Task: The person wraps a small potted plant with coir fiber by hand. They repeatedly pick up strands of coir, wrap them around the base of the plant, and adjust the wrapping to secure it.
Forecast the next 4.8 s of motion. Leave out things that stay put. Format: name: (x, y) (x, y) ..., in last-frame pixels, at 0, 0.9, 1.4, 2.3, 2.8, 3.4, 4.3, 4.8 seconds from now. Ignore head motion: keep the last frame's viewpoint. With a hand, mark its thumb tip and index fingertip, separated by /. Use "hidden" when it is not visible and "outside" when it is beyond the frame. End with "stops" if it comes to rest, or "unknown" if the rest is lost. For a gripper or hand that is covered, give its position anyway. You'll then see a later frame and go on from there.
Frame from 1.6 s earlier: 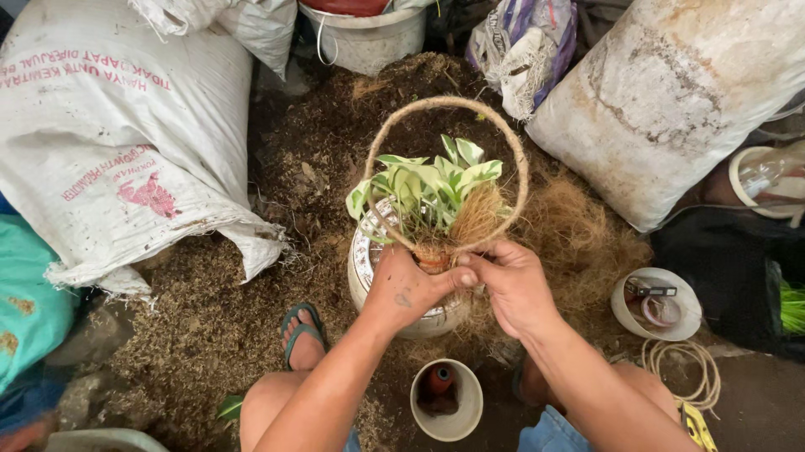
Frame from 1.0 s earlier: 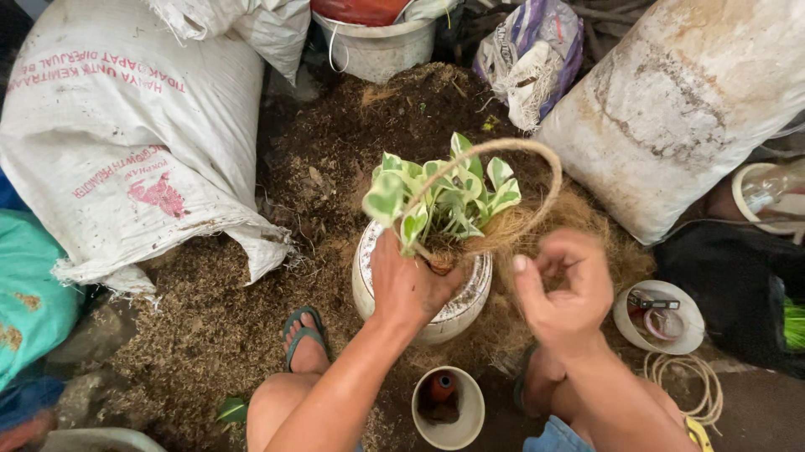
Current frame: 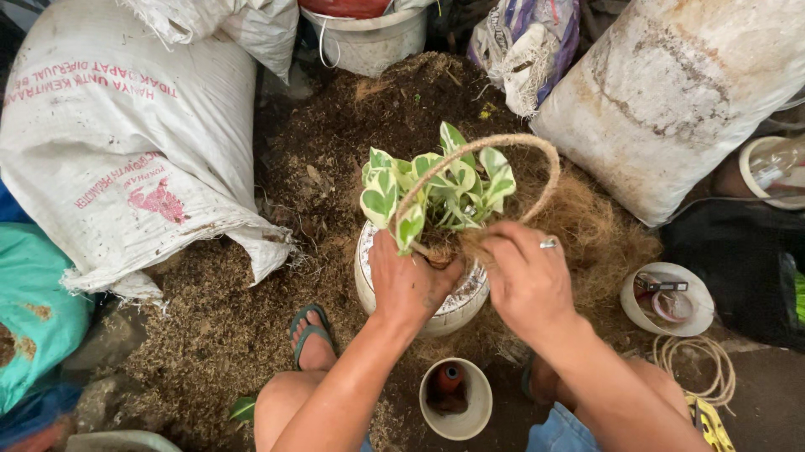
small variegated potted plant with twine hoop: (443, 205) (429, 201) (423, 204) (389, 208) (415, 206) (414, 202) (419, 207) (412, 210)
tuft of brown coir fiber: (478, 242) (448, 243) (464, 234) (437, 239) (443, 261) (450, 255) (473, 263) (462, 266)
left hand: (461, 259)/(423, 213) (449, 248)/(427, 229) (456, 261)/(449, 252) (419, 239)/(424, 242) (453, 270)/(443, 248) (453, 254)/(434, 234) (459, 265)/(425, 242) (449, 256)/(418, 236)
right hand: (483, 252)/(487, 240) (445, 271)/(447, 258) (468, 253)/(470, 243) (434, 315)/(429, 273) (473, 262)/(472, 248) (467, 271)/(469, 272) (491, 259)/(481, 258) (474, 267)/(459, 258)

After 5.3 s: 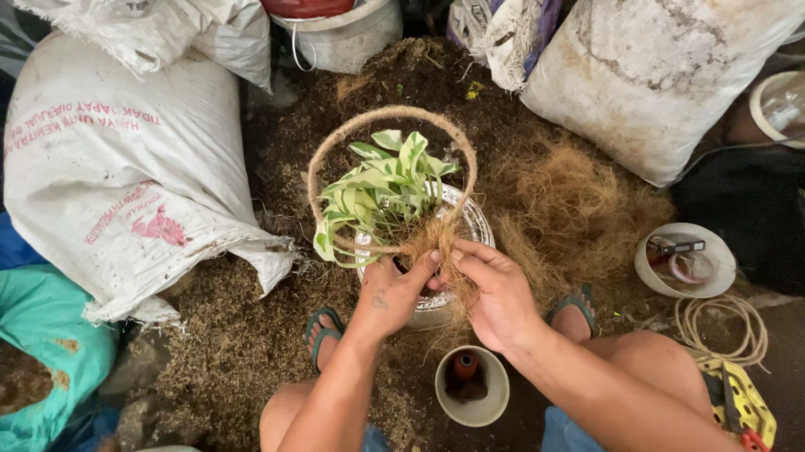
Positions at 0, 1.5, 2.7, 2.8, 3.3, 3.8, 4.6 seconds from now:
small variegated potted plant with twine hoop: (395, 207) (370, 212) (409, 218) (395, 212) (289, 212) (291, 216) (276, 238)
tuft of brown coir fiber: (440, 251) (423, 243) (432, 285) (424, 285) (343, 277) (339, 295) (356, 250)
left hand: (434, 257)/(434, 260) (424, 254)/(420, 255) (448, 285)/(418, 235) (438, 278)/(419, 243) (311, 245)/(319, 213) (313, 266)/(320, 226) (314, 251)/(330, 244)
right hand: (460, 255)/(448, 246) (418, 310)/(427, 260) (465, 242)/(463, 241) (469, 231)/(463, 231) (439, 328)/(423, 328) (419, 301)/(418, 307) (408, 320)/(398, 323)

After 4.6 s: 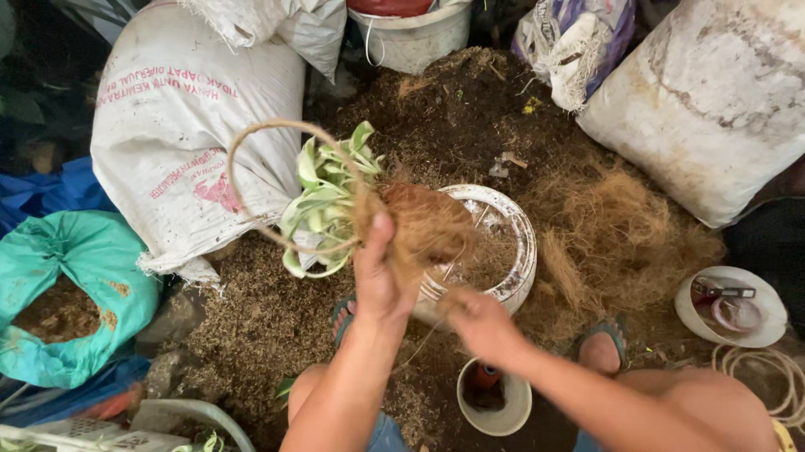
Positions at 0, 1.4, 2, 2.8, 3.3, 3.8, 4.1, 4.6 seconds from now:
small variegated potted plant with twine hoop: (350, 205) (425, 213) (408, 196) (423, 201) (428, 205) (450, 212) (428, 200) (444, 202)
tuft of brown coir fiber: (421, 229) (498, 285) (475, 239) (487, 242) (477, 261) (511, 284) (485, 242) (483, 266)
left hand: (384, 223)/(396, 219) (474, 263)/(480, 254) (460, 234)/(452, 257) (474, 251)/(475, 241) (464, 261)/(464, 237) (482, 273)/(484, 240) (474, 250)/(471, 240) (470, 254)/(465, 235)
right hand: (449, 308)/(438, 310) (522, 209)/(514, 210) (482, 319)/(472, 310) (436, 308)/(431, 301) (529, 245)/(519, 233) (506, 235)/(495, 225) (432, 318)/(427, 318) (543, 232)/(533, 223)

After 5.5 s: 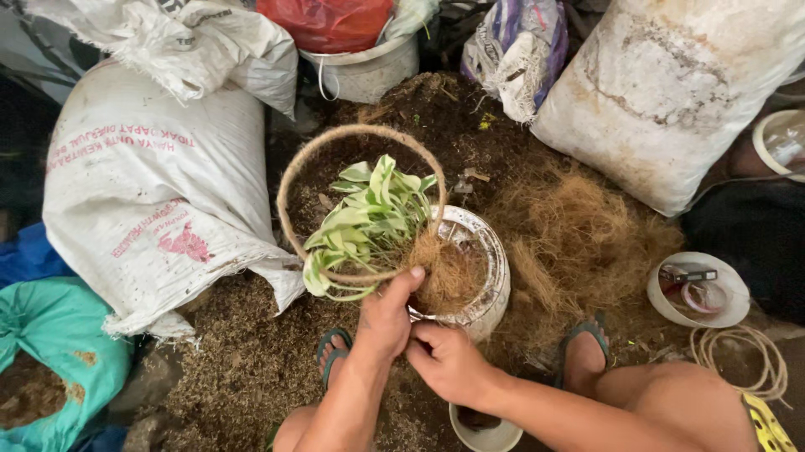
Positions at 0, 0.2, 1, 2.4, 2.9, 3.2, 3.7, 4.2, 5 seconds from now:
small variegated potted plant with twine hoop: (387, 232) (399, 226) (421, 246) (426, 234) (415, 232) (410, 234) (407, 240) (392, 241) (397, 245)
tuft of brown coir fiber: (447, 272) (450, 269) (481, 311) (453, 297) (443, 298) (432, 306) (431, 319) (428, 321) (443, 320)
left hand: (418, 272)/(420, 260) (426, 274)/(412, 253) (441, 297)/(440, 261) (467, 294)/(424, 248) (451, 287)/(415, 246) (427, 292)/(407, 240) (409, 306)/(407, 250) (394, 295)/(405, 250) (400, 299)/(412, 255)
right hand: (409, 348)/(404, 349) (418, 350)/(411, 351) (488, 232)/(478, 228) (478, 287)/(469, 290) (517, 262)/(508, 266) (500, 264)/(494, 260) (464, 270)/(450, 262) (488, 251)/(483, 244) (466, 254)/(459, 250)

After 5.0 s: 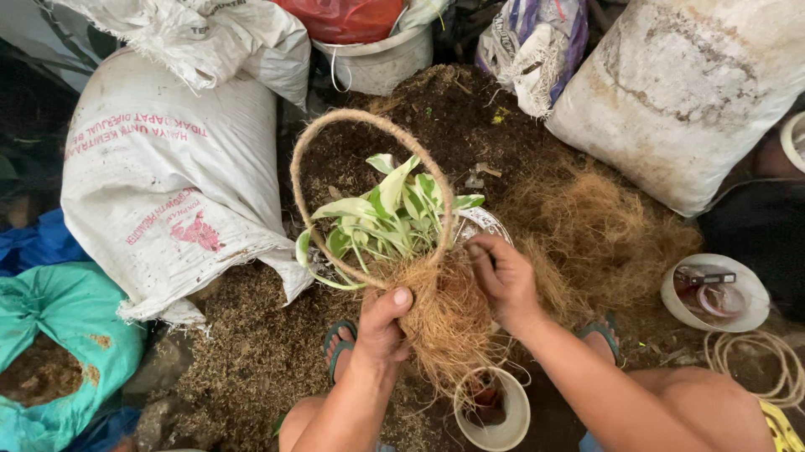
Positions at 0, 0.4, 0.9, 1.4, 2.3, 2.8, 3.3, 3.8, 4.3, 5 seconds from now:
small variegated potted plant with twine hoop: (402, 241) (395, 229) (410, 229) (399, 243) (386, 239) (410, 237) (380, 235) (379, 236) (403, 239) (412, 244)
tuft of brown coir fiber: (448, 316) (453, 270) (456, 286) (468, 307) (454, 297) (460, 294) (442, 275) (442, 287) (463, 309) (455, 315)
left hand: (405, 295)/(418, 251) (430, 267)/(424, 248) (442, 286)/(404, 237) (422, 288)/(424, 249) (409, 282)/(420, 246) (433, 293)/(440, 258) (411, 273)/(413, 246) (398, 265)/(412, 242) (425, 278)/(429, 253) (422, 285)/(437, 261)
right hand: (473, 251)/(465, 247) (411, 336)/(404, 332) (486, 290)/(478, 292) (472, 251)/(464, 246) (451, 270)/(442, 263) (510, 261)/(504, 258) (411, 365)/(406, 363) (454, 299)/(447, 296) (498, 253)/(490, 244) (493, 256)/(480, 250)

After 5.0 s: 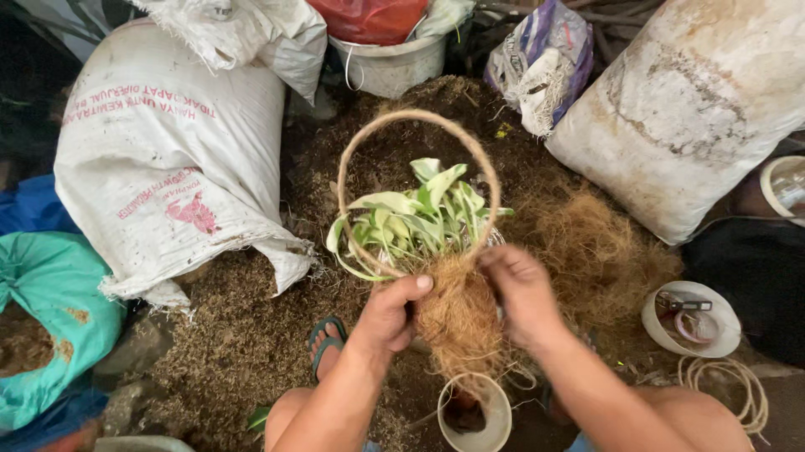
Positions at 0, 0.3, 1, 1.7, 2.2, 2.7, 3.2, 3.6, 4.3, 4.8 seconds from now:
small variegated potted plant with twine hoop: (421, 239) (407, 227) (473, 222) (477, 230) (463, 225) (521, 281) (514, 278) (520, 268) (528, 265) (528, 251)
tuft of brown coir fiber: (458, 311) (467, 291) (484, 281) (492, 280) (467, 276) (508, 329) (498, 324) (495, 311) (498, 310) (497, 302)
left hand: (428, 279)/(443, 258) (432, 272)/(434, 242) (478, 297)/(451, 239) (483, 302)/(459, 237) (483, 300)/(453, 236) (498, 348)/(486, 291) (495, 348)/(485, 278) (503, 338)/(467, 283) (506, 341)/(494, 284) (505, 332)/(492, 273)
right hand: (496, 259)/(484, 252) (420, 334)/(416, 335) (515, 260)/(500, 245) (521, 271)/(515, 268) (513, 262)/(508, 240) (584, 229)/(593, 227) (580, 231)/(589, 237) (598, 196)/(601, 202) (612, 200)/(612, 208) (655, 223)/(654, 231)

